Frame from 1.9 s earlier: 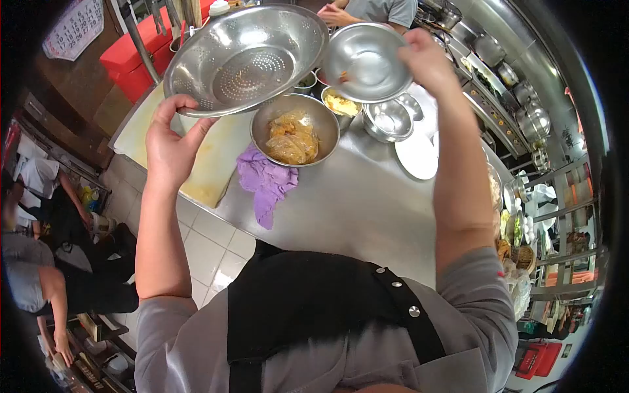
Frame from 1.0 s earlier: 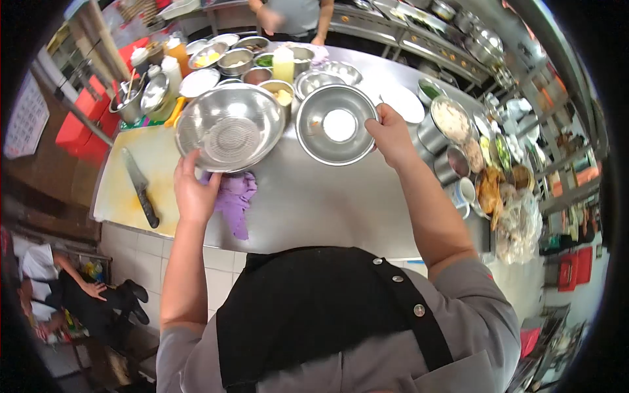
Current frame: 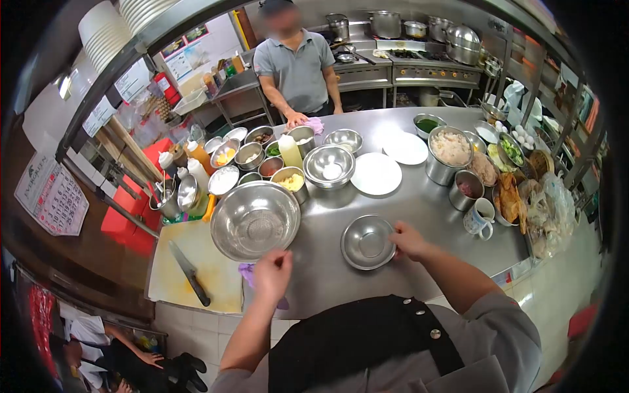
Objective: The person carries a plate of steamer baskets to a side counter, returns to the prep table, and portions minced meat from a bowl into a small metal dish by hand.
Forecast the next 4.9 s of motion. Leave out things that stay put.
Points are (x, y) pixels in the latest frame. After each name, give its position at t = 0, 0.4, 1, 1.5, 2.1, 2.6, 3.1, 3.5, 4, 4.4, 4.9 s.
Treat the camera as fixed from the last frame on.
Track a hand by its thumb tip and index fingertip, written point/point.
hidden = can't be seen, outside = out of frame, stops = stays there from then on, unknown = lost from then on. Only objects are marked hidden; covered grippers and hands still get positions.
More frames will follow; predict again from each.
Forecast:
large perforated steel colander: (255, 221) (255, 221) (246, 195) (260, 220) stops
small empty steel bowl: (370, 242) (380, 232) (380, 232) (380, 232) (352, 211) (381, 249) stops
steel bowl of pink minced meat: (483, 169) (483, 169) (483, 169) (483, 169) (483, 169) (483, 169) (483, 169) (483, 169) (483, 169) (483, 165) (493, 146)
left hand: (288, 255)/(286, 256) (239, 271)/(241, 274) (230, 248)/(231, 248) (236, 292)/(238, 291) (254, 292)/(257, 296) (285, 292)/(286, 294) (308, 254)/(302, 257) (303, 256)/(296, 257) stops
right hand: (388, 236)/(390, 237) (321, 237)/(306, 216) (265, 228)/(264, 227) (350, 210)/(355, 191) (378, 208)/(380, 205) (429, 232)/(432, 236) (492, 164)/(489, 160) (501, 163)/(500, 161) (495, 170)/(496, 171) (496, 159)/(496, 163) (508, 141)/(510, 146)

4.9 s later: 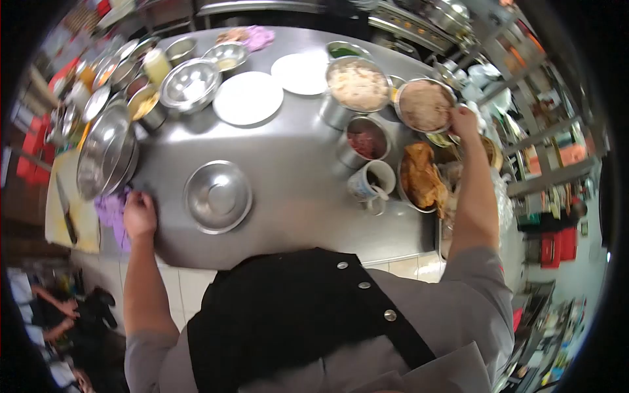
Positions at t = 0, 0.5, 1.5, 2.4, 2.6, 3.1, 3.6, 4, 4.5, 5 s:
steel bowl of pink minced meat: (426, 105) (418, 153) (286, 216) stops
handful of pink minced meat: hidden hidden hidden hidden hidden hidden hidden hidden (252, 191) (237, 180)
left hand: (142, 194)/(139, 194) (145, 193)/(143, 194) (146, 196)/(145, 199) (147, 196)/(146, 197) (148, 195)/(147, 196) (148, 196)/(147, 198) (149, 199)/(148, 200) (149, 200)/(148, 200) (196, 203)/(198, 179) (239, 181)/(248, 177)
right hand: (450, 109)/(450, 116) (455, 169)/(452, 168) (275, 212)/(279, 192) (309, 208)/(310, 195) (311, 207)/(313, 194) (290, 221)/(286, 211) (277, 222)/(272, 210) (275, 213)/(271, 200) (253, 196)/(257, 192) (284, 209)/(286, 204)

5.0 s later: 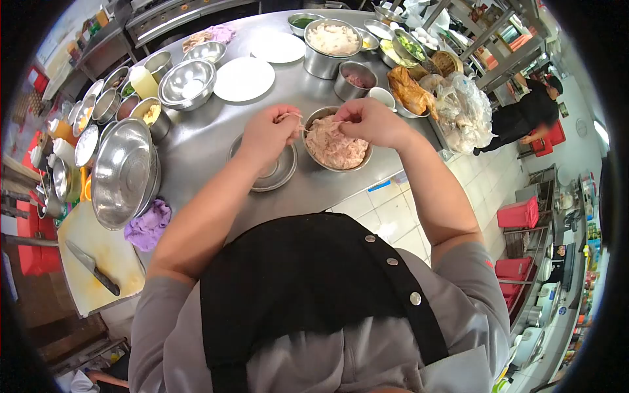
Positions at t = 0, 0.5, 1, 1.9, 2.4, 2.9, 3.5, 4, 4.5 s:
handful of pink minced meat: (293, 119) (310, 121) (309, 136) (299, 130) (296, 120) (290, 115) (296, 139) (293, 131) (294, 120)
left hand: (298, 116)/(299, 116) (319, 125)/(317, 123) (307, 126)/(307, 130) (297, 134)/(296, 130) (289, 119)/(288, 119) (279, 113)/(279, 116) (297, 109)/(296, 108) (305, 119)/(303, 119) (271, 108)/(267, 99)
right hand: (340, 127)/(337, 125) (325, 126)/(318, 117) (327, 132)/(325, 128) (328, 134)/(325, 133) (323, 134)/(326, 133) (325, 133)/(324, 131) (321, 142)/(321, 140) (323, 140)/(323, 138) (351, 121)/(346, 115)

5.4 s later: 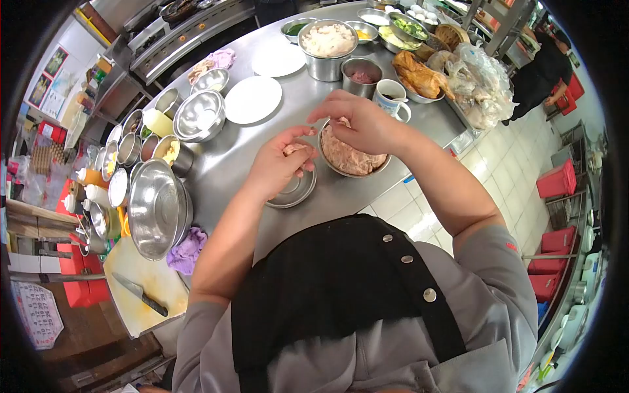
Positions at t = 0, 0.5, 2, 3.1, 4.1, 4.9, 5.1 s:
handful of pink minced meat: (295, 150) (275, 158) (136, 270) (205, 217) (214, 210) (287, 175) (283, 175)
purple cloth: (187, 251) (187, 251) (184, 266) (188, 252) stops
left hand: (310, 149)/(314, 134) (289, 158)/(292, 144) (137, 266)/(131, 252) (198, 200)/(203, 206) (208, 191)/(214, 197) (279, 153)/(292, 155) (282, 165)/(285, 160)
right hand: (334, 127)/(316, 121) (329, 127)/(309, 119) (200, 258)/(179, 262) (340, 131)/(342, 120) (354, 114)/(348, 112) (299, 159)/(292, 149) (324, 131)/(321, 119)

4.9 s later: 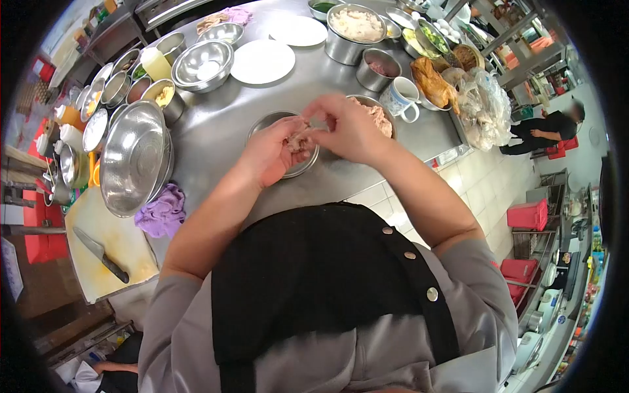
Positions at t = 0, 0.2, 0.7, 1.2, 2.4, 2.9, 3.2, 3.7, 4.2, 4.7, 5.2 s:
handful of pink minced meat: (298, 142) (291, 142) (287, 143) (287, 144) (311, 146) (292, 128) (288, 128) (302, 139) (315, 146) (314, 148) (309, 141)
left hand: (293, 118)/(306, 123) (293, 131)/(296, 127) (289, 123)/(290, 130) (291, 120)/(295, 132) (315, 133)/(320, 134) (287, 115)/(300, 113) (280, 113)/(297, 120) (304, 128)/(312, 128) (320, 118)/(328, 130) (320, 116)/(332, 129) (308, 121)/(320, 122)
right hand: (317, 128)/(312, 116) (350, 107)/(349, 95) (388, 142)/(389, 132) (394, 137)/(396, 133) (319, 143)/(313, 127) (347, 136)/(342, 124) (348, 136)/(343, 126) (339, 141)/(334, 130) (326, 148)/(324, 126) (334, 148)/(333, 145) (341, 146)/(343, 140)

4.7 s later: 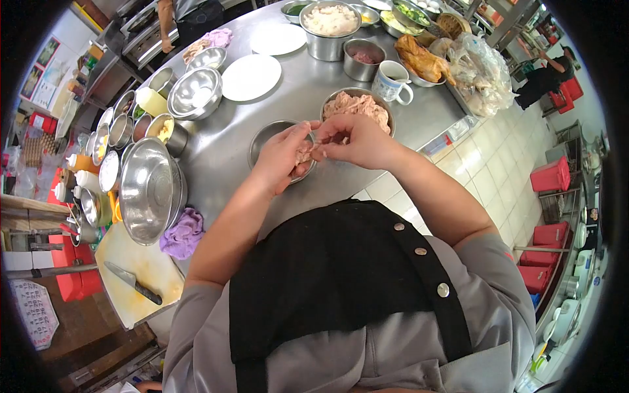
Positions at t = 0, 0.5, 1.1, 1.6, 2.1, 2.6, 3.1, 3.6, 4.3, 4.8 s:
handful of pink minced meat: (306, 151) (302, 145) (310, 134) (310, 137) (311, 137) (312, 133) (310, 137) (289, 146) stops
left hand: (304, 120)/(321, 129) (296, 127)/(309, 125) (304, 135)/(317, 130) (309, 131)/(319, 130) (313, 128)/(322, 131) (311, 132)/(319, 126) (321, 132)/(324, 134) (286, 132)/(293, 135) (287, 133)/(286, 137) (293, 134)/(289, 131)
right hand: (325, 147)/(323, 145) (332, 144)/(333, 138) (330, 129)/(327, 121) (326, 141)/(323, 128) (328, 139)/(326, 128) (329, 136)/(330, 127) (328, 143)/(329, 134) (352, 121)/(354, 116) (394, 116)/(388, 109) (383, 120)/(375, 109)

